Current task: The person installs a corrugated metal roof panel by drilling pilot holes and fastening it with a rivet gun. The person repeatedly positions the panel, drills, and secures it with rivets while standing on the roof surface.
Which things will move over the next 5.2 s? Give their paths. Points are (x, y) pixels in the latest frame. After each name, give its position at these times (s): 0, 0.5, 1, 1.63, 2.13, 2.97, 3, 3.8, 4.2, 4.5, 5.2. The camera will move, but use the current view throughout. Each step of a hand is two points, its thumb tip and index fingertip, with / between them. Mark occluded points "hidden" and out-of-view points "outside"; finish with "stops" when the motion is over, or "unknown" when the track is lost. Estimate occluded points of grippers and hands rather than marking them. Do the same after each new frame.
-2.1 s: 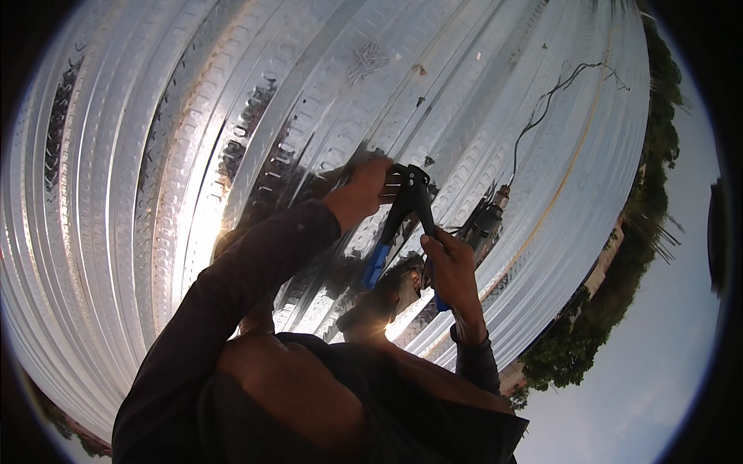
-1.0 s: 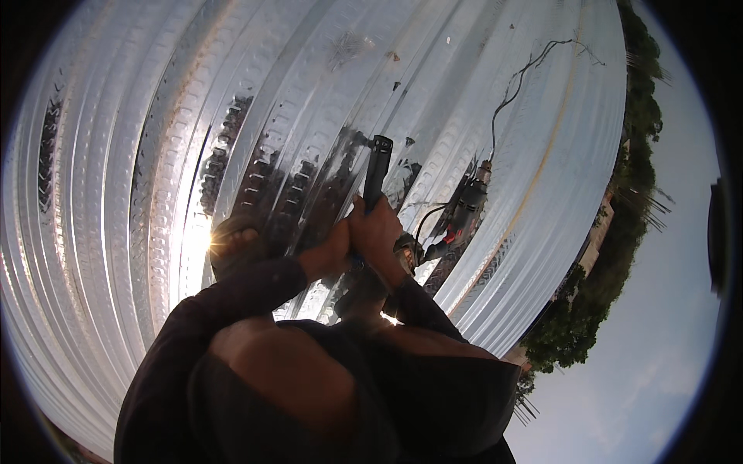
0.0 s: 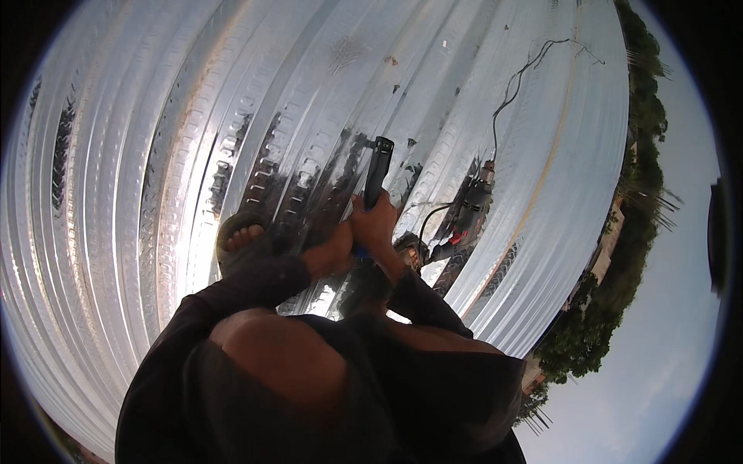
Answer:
black rivet gun with blue handles: (375, 182) (383, 181) (376, 182) (421, 146) (375, 135) (392, 141) stops
corded electric drill: (471, 204) (471, 204) (471, 204) (471, 204) (471, 204) (478, 211) (478, 209) (477, 208) (478, 213) (480, 215) (510, 249)
left hand: (359, 211)/(376, 221) (369, 229)/(378, 233) (374, 260)/(370, 237) (379, 211)/(370, 220) (340, 186)/(331, 193) (387, 96)/(384, 89) (387, 92)/(383, 85) (378, 56)/(371, 53) (387, 142)/(389, 154) (406, 153)/(400, 139) (391, 206)/(374, 201)
right hand: (357, 199)/(372, 197) (368, 190)/(382, 195) (346, 203)/(363, 194) (440, 183)/(435, 184) (466, 241)/(460, 246) (465, 251)/(456, 241) (464, 251)/(456, 241) (464, 242)/(456, 234) (458, 243)/(448, 235) (457, 242)/(450, 233) (497, 268)/(490, 260)

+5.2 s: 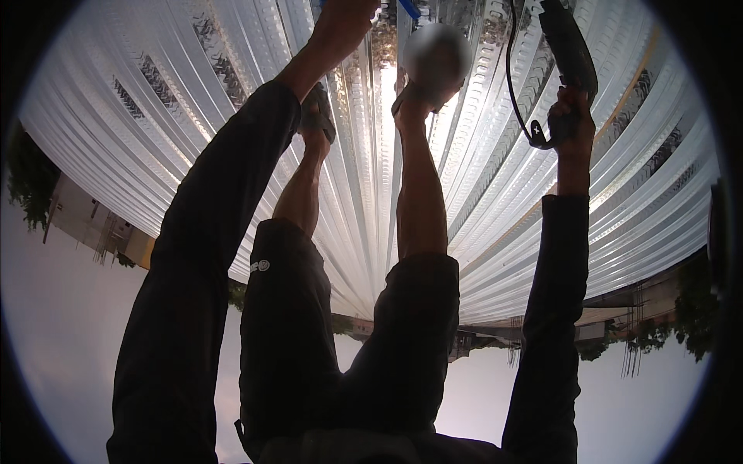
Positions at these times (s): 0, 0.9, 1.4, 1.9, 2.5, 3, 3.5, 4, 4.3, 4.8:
corded electric drill: (570, 56) (384, 326) (372, 353) (392, 318) (390, 308) (379, 205) (379, 197) (356, 200) (350, 199) (344, 200)
left hand: (372, 15)/(359, 16) (289, 234)/(296, 234) (347, 264)/(353, 261) (381, 252)/(384, 247) (399, 234)/(392, 222) (374, 129)/(382, 132) (377, 128)/(384, 129) (362, 199)/(376, 214) (369, 201)/(379, 201) (366, 202)/(376, 200)
right hand: (577, 88)/(567, 75) (419, 346)/(430, 341) (392, 365)/(405, 351) (401, 340)/(416, 328) (397, 338)/(405, 328) (384, 244)/(393, 231) (382, 235)/(389, 218) (382, 224)/(393, 206) (381, 226)/(390, 214) (374, 221)/(379, 199)

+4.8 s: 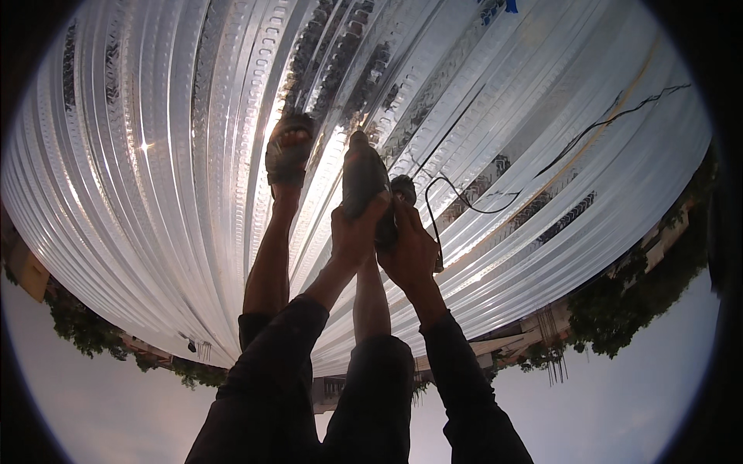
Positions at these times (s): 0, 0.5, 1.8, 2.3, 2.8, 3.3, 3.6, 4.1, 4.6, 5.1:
corded electric drill: (366, 183) (367, 184) (370, 180) (373, 181) (367, 180) (391, 251) (397, 308) (369, 346) (349, 341) (341, 334)
left hand: (384, 197)/(382, 202) (384, 198)/(381, 202) (376, 186)/(381, 184) (379, 185)/(386, 186) (370, 178)/(381, 182) (363, 293)/(367, 286) (278, 282)/(289, 273) (289, 323)/(291, 310) (289, 285)/(295, 277) (314, 278)/(318, 274)
right hand: (378, 232)/(395, 198) (378, 242)/(394, 229) (389, 231)/(402, 216) (393, 231)/(405, 222) (390, 226)/(403, 207) (414, 311)/(421, 286) (401, 357)/(408, 344) (376, 371)/(382, 362) (355, 369)/(361, 360) (346, 369)/(347, 359)

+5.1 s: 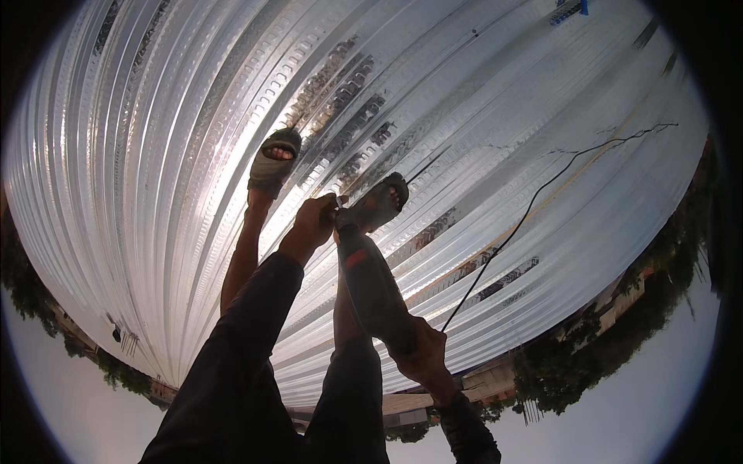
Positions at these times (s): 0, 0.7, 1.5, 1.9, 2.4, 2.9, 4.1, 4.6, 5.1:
corded electric drill: (374, 288) (371, 285) (360, 263) (352, 229) (348, 232) (347, 232) (347, 197) (347, 198) (362, 250)
left hand: (336, 204)/(340, 204) (331, 194)/(338, 194) (335, 177)/(343, 181) (335, 171)/(341, 175) (332, 174)/(339, 179) (330, 172)/(336, 176) (342, 193)/(355, 201) (338, 221)/(362, 236) (294, 284)/(305, 276)
right hand: (386, 345)/(394, 322) (390, 337)/(400, 316) (381, 311)/(389, 283) (362, 272)/(371, 245) (357, 275)/(367, 247) (357, 273)/(365, 247) (382, 234)/(381, 221) (387, 203)/(372, 192) (382, 316)/(391, 290)

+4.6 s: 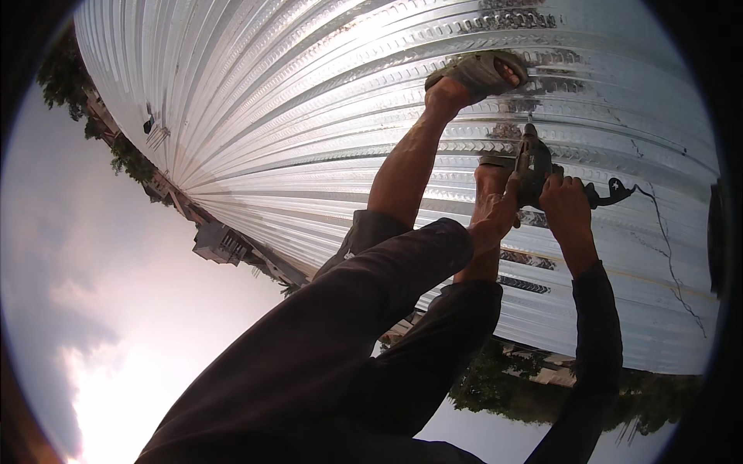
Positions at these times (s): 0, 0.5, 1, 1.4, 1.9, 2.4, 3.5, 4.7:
corded electric drill: (532, 166) (546, 243) (372, 292) (298, 274) (278, 261) (279, 254) (249, 230) (260, 238)
left hand: (514, 178)/(514, 198) (457, 211)/(469, 209) (347, 193)/(356, 181) (297, 196)/(303, 191) (287, 199)/(292, 189) (292, 218)/(294, 208) (257, 192)/(257, 186) (265, 207)/(267, 201)
right hand: (559, 201)/(555, 183) (515, 293)/(540, 284) (347, 310)/(365, 307) (275, 297)/(286, 295) (266, 286)/(276, 282) (266, 281)/(275, 280) (239, 255)/(248, 251) (253, 262)/(262, 259)

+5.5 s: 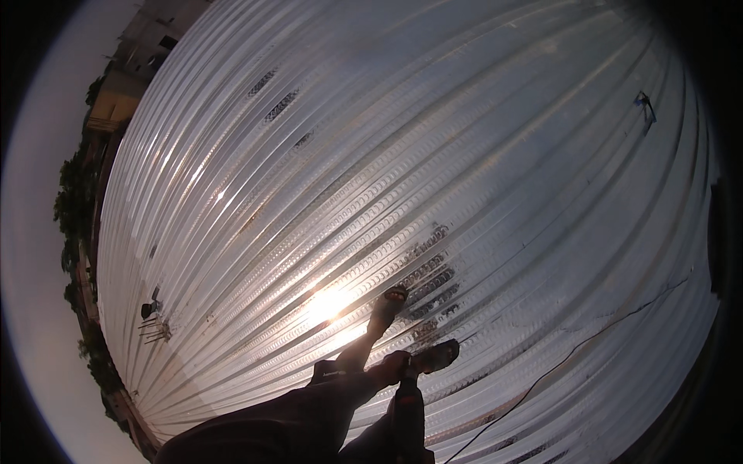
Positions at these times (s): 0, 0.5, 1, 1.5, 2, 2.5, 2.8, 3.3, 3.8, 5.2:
corded electric drill: (407, 415) (404, 412) (404, 411) (398, 410) (396, 415) (403, 407) (390, 385) (392, 395) (417, 370) (434, 346)
left hand: (412, 367)/(410, 364) (414, 365)/(409, 362) (410, 363)/(407, 360) (414, 362)/(408, 360) (410, 364)/(404, 360) (415, 360)/(409, 355) (407, 325)/(405, 321) (408, 336)/(402, 333) (431, 326)/(432, 331) (440, 309)/(444, 315)
right hand: (400, 458)/(413, 450) (401, 450)/(412, 447) (399, 450)/(409, 446) (391, 450)/(414, 433) (394, 455)/(416, 439) (394, 449)/(411, 435) (389, 430)/(409, 413) (395, 435)/(413, 415) (405, 398)/(424, 389) (435, 371)/(445, 356)

